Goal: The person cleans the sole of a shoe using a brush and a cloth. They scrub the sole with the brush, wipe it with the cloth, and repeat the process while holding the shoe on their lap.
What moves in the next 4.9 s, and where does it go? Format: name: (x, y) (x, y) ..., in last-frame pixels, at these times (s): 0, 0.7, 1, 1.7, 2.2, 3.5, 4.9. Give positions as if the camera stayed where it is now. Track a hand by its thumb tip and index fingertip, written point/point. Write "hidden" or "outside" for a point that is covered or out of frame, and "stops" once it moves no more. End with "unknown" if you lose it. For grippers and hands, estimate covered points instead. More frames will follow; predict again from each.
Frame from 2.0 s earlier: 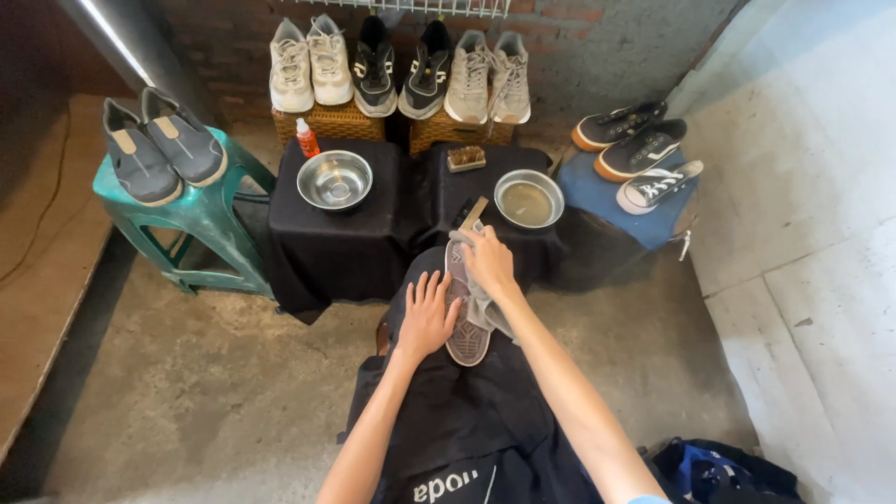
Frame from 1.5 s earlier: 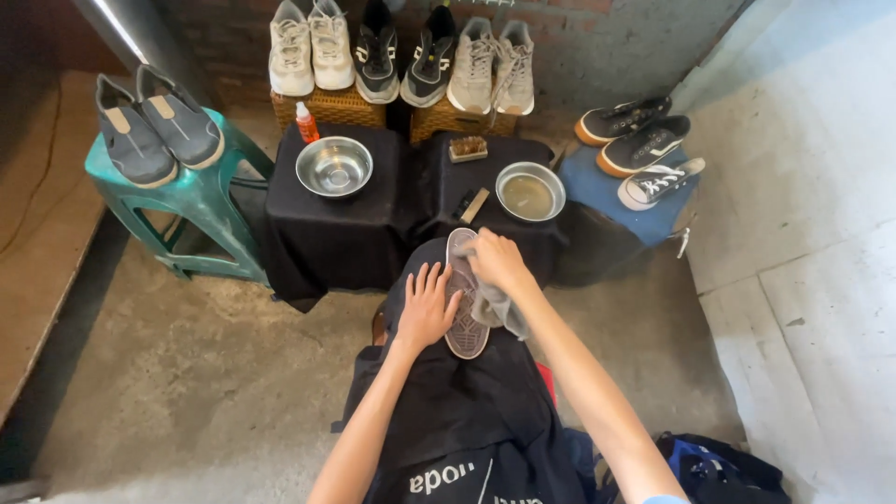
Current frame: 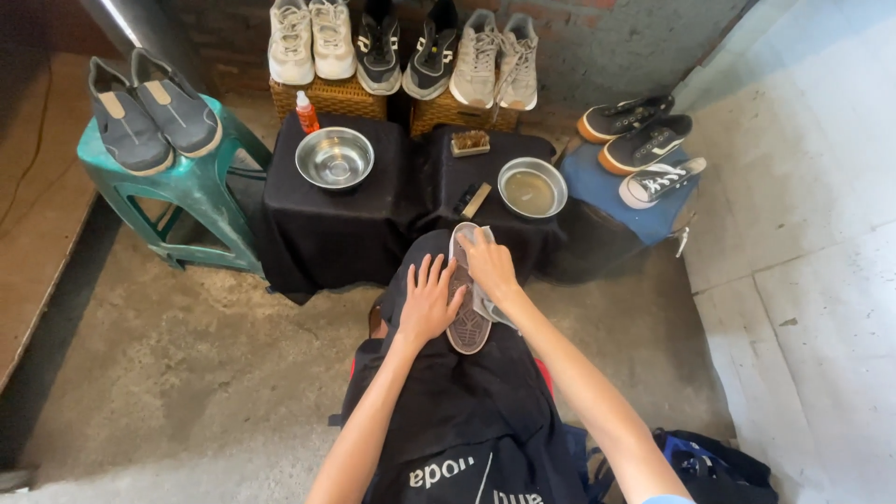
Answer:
grey cloth: (489, 298) (489, 303) (492, 314) (496, 304) (494, 285) (484, 263) (490, 292)
right hand: (469, 250)/(461, 240) (472, 254)/(461, 239) (486, 278)/(477, 266) (476, 257)/(466, 252) (494, 252)/(485, 241) (474, 242)/(471, 226) (479, 251)/(484, 253)

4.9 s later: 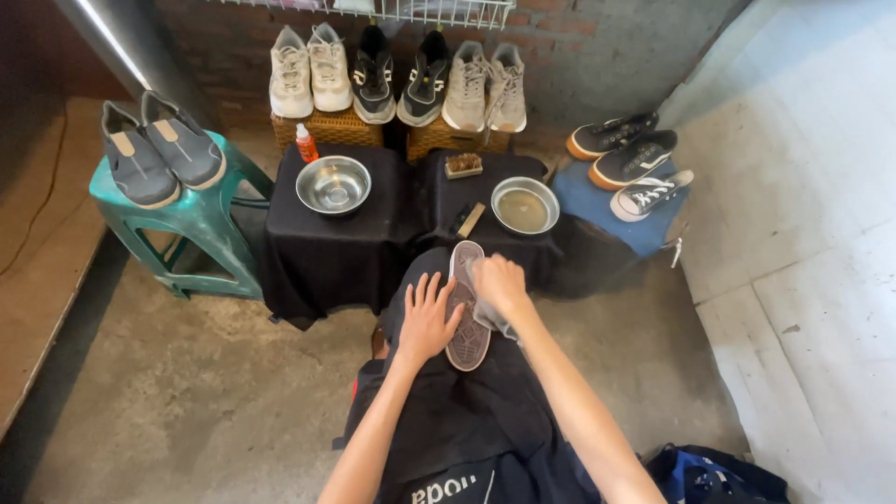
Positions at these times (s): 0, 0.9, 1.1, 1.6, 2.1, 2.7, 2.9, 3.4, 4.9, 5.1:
grey cloth: (487, 308) (492, 301) (484, 269) (487, 294) (514, 324) (512, 322) (491, 329) (507, 318) (497, 295) (507, 319)
left hand: (462, 307)/(454, 281) (463, 315)/(444, 274) (453, 307)/(443, 273) (451, 305)/(446, 275) (452, 303)/(451, 278) (444, 304)/(443, 274) stops
right hand: (474, 268)/(479, 270) (470, 261)/(465, 250) (463, 272)/(459, 262) (464, 289)/(455, 276) (487, 320)/(483, 309) (462, 312)/(454, 295) (465, 312)/(457, 311) (459, 321)/(448, 310) (472, 292)/(472, 269) (464, 326)/(458, 317)

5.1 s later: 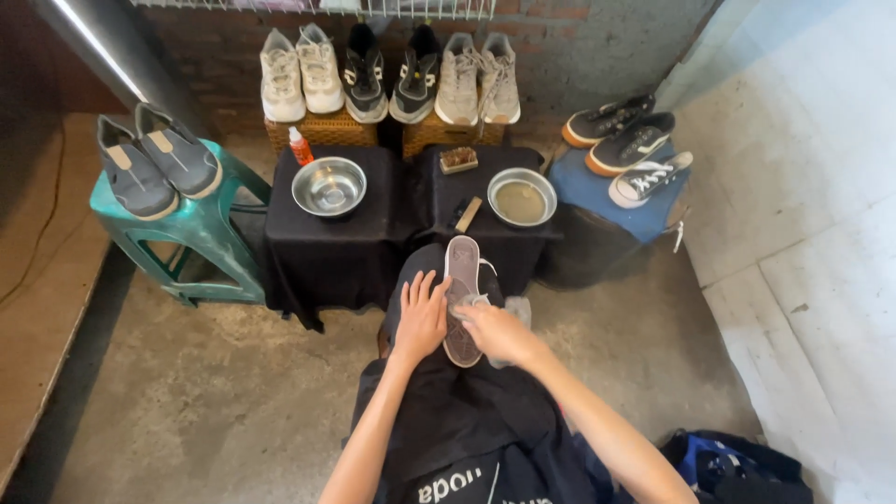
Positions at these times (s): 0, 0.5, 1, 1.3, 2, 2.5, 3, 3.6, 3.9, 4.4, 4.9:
grey cloth: (507, 314) (492, 290) (492, 298) (508, 318) (500, 336) (508, 317) (517, 325) (486, 311) (502, 336) (481, 305) (492, 313)
right hand: (464, 322)/(457, 313) (462, 266)/(469, 252) (462, 267)/(465, 250) (463, 343)/(453, 332) (466, 337)/(461, 329) (460, 313)/(453, 296) (455, 294)/(452, 280) (472, 274)/(468, 265) (464, 313)/(458, 305) (460, 265)/(459, 253) (477, 272)/(476, 252)

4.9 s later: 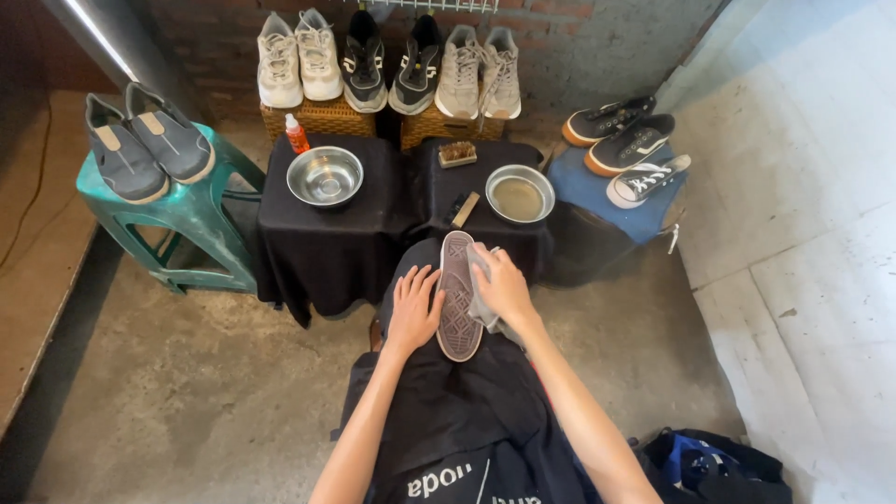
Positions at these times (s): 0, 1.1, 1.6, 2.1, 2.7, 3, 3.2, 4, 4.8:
sneaker with brown sole: (459, 297) (466, 281) (482, 260) (470, 284) (463, 304) (460, 289) stops
grey cloth: (487, 308) (490, 381) stops
wooden brush with black bristles: (463, 210) (463, 210) (463, 210) (463, 210) (463, 210) (463, 210) (467, 206) (520, 182) (543, 159)
left hand: (444, 292)/(440, 273) (496, 261)/(475, 200) (504, 305)/(521, 306) (452, 298)/(467, 276) (458, 278)/(452, 254) (455, 265)/(446, 239) (453, 264)/(445, 240) (463, 270)/(449, 238) (463, 274)/(446, 235)
right hand: (474, 266)/(473, 247) (492, 290)/(489, 312) (497, 228)/(494, 213) (478, 268)/(503, 236) (471, 247)/(478, 235) (458, 201)/(465, 192) (456, 230)/(466, 189) (505, 195)/(534, 167) (523, 168)/(564, 146)

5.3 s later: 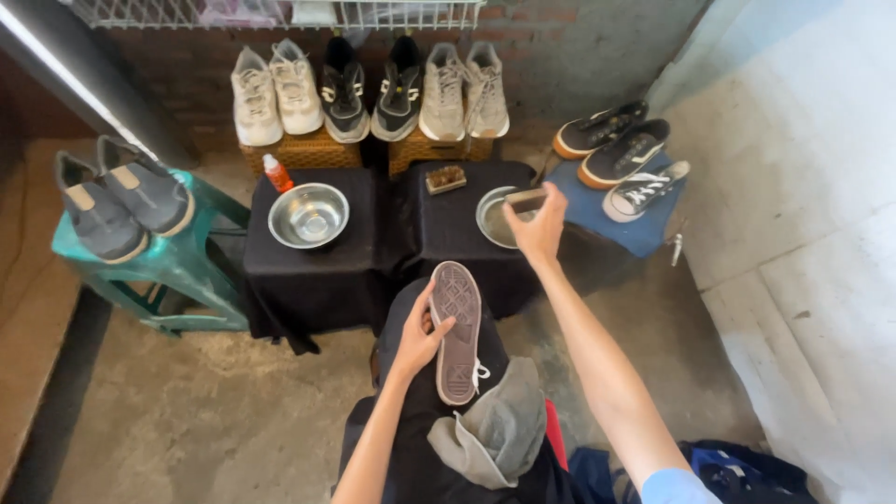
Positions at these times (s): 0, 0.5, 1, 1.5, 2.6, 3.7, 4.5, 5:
sneaker with brown sole: (456, 332) (458, 334) (458, 334) (462, 344) stops
wooden brush with black bristles: (525, 202) (527, 205) (496, 261) (458, 314) (459, 304) (450, 337) (455, 322) (452, 321)
left hand: (456, 319)/(433, 279) (456, 320)/(436, 281) (459, 323)/(434, 278) (464, 334)/(437, 286) stops
right hand: (508, 205)/(547, 182) (507, 210)/(546, 189) (483, 275)/(507, 227) (459, 316)/(459, 263) (455, 291)/(468, 251) (446, 344)/(444, 294) (452, 318)/(442, 271) (442, 318)/(445, 268)

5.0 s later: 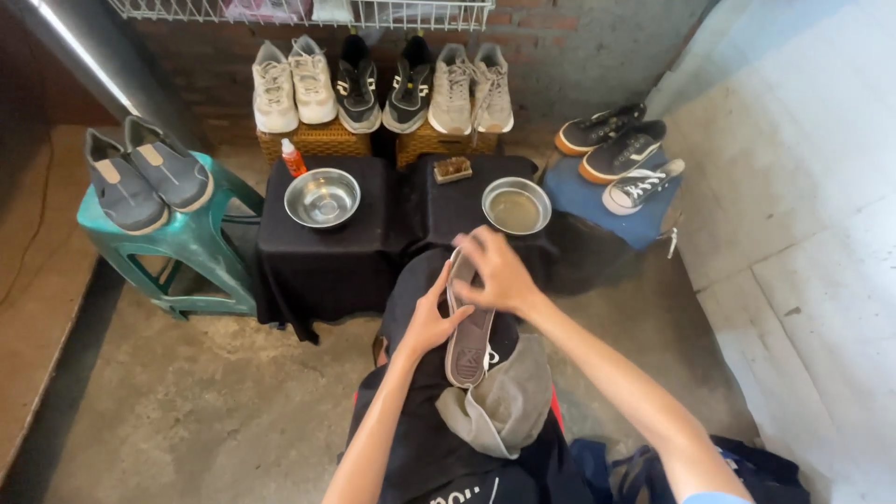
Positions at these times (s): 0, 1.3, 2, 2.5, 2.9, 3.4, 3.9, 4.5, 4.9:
wooden brush with black bristles: (465, 265) (477, 246) (475, 249) (461, 286) (468, 274) (475, 245) (457, 280) (463, 261) (458, 273)
right hand: (450, 286)/(454, 238) (465, 261)/(481, 221) (462, 265)/(476, 224) (454, 317)/(442, 264) (457, 300)/(454, 250) (463, 261)/(477, 220) (451, 315)/(443, 264) (452, 288)/(460, 236) (446, 303)/(449, 245)

